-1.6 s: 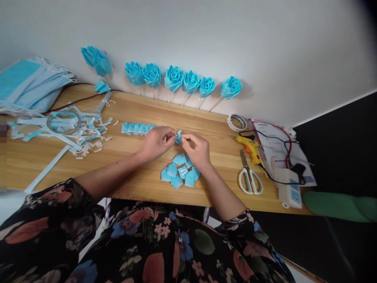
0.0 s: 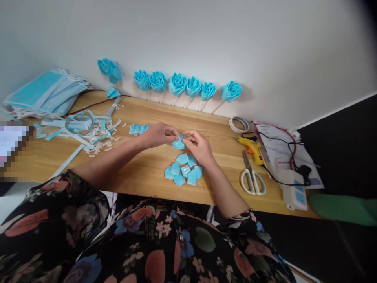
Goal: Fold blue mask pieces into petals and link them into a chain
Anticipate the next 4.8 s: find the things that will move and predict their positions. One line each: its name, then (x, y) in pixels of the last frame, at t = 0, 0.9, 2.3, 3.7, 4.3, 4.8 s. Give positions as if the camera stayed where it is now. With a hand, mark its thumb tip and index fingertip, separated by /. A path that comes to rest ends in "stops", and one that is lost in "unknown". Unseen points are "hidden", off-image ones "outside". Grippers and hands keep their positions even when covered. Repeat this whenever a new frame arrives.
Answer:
folded blue mask petal: (179, 142) (198, 137) (185, 144) (184, 143) (184, 135) (184, 135)
left hand: (178, 137)/(178, 139) (171, 139)/(178, 140) (175, 141)/(174, 145) (173, 142)/(176, 146) (172, 145)/(176, 145) (169, 143)/(174, 142)
right hand: (184, 139)/(182, 135) (202, 132)/(203, 137) (189, 138)/(188, 141) (195, 136)/(184, 138) unknown

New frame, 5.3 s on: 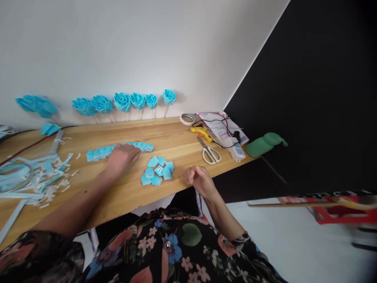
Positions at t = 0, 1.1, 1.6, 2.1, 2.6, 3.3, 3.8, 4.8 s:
chain of linked blue petals: (117, 147) (117, 147) (117, 147) (117, 147) (117, 147) (117, 147) (118, 139) (121, 133)
folded blue mask petal: (150, 147) (150, 147) (150, 147) (150, 147) (150, 147) (150, 147) (148, 141) (143, 140)
left hand: (139, 152)/(139, 155) (131, 150)/(134, 149) (132, 149)/(133, 151) unknown
right hand: (195, 166)/(192, 180) (155, 139)/(152, 139) (156, 140)/(151, 130) (172, 122)/(177, 108) (161, 133)/(156, 125) (152, 141)/(150, 132) (143, 144)/(139, 130) (178, 114)/(173, 120)

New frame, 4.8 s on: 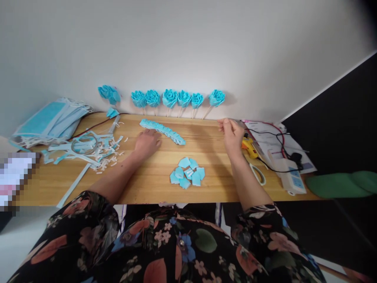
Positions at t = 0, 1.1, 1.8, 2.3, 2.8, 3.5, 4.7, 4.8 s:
folded blue mask petal: (184, 163) (181, 143) (178, 145) (177, 142) (177, 141) (178, 146) (178, 140) (178, 140)
left hand: (159, 140)/(160, 137) (179, 146)/(177, 153) (177, 146)/(173, 151) (176, 144)/(170, 149) (174, 143)/(168, 147) (176, 147)/(170, 151) (175, 143)/(174, 146) (174, 144)/(175, 145)
right hand: (225, 119)/(216, 123) (184, 141)/(183, 143) (180, 140)/(178, 142) (182, 141)/(184, 145) (181, 142)/(183, 147) stops

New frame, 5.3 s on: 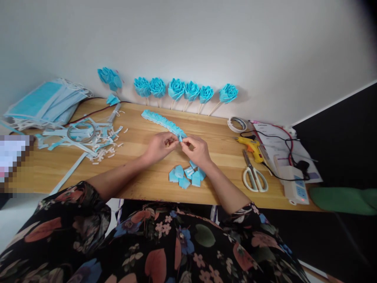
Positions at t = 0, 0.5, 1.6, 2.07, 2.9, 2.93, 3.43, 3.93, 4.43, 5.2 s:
left hand: (177, 142)/(176, 143) (175, 141)/(176, 143) (181, 143)/(175, 145) (179, 142)/(177, 143) (176, 138)/(172, 142) (177, 140)/(174, 144) (177, 142)/(177, 141) (174, 142)/(176, 143) (169, 135)/(170, 137) (117, 122)/(117, 122)

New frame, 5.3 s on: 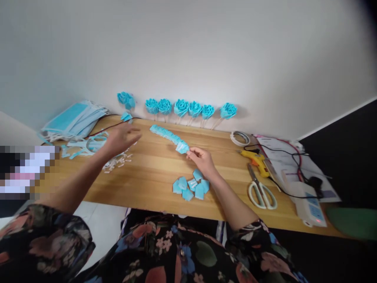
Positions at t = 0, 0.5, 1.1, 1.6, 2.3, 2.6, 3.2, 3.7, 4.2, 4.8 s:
left hand: (143, 134)/(143, 132) (181, 147)/(179, 151) (181, 143)/(180, 146) (184, 151)/(184, 151) (183, 152)/(183, 154) (183, 152)/(183, 155) (186, 149)/(182, 151) stops

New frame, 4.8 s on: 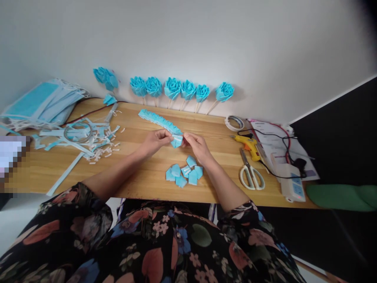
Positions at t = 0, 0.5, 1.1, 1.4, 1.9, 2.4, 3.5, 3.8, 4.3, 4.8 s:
folded blue mask petal: (177, 141) (175, 141) (175, 139) (176, 141) (176, 142) (176, 139) (166, 140) (170, 144) (171, 136) (194, 128)
left hand: (175, 139)/(171, 140) (173, 137)/(169, 139) (171, 133)/(168, 138) (175, 139)/(174, 142) (175, 140)/(174, 142) (170, 135)/(169, 138) (151, 134)/(155, 124) (168, 141)/(172, 140) (168, 129)/(166, 133) (171, 130)/(173, 132)
right hand: (184, 134)/(182, 144) (180, 140)/(181, 145) (180, 140)/(181, 144) (179, 142)/(179, 146) (179, 143)/(179, 147) (181, 141)/(181, 144) (173, 143)/(173, 144) (176, 145)/(175, 146) (181, 136)/(179, 139) (199, 128)/(199, 131)

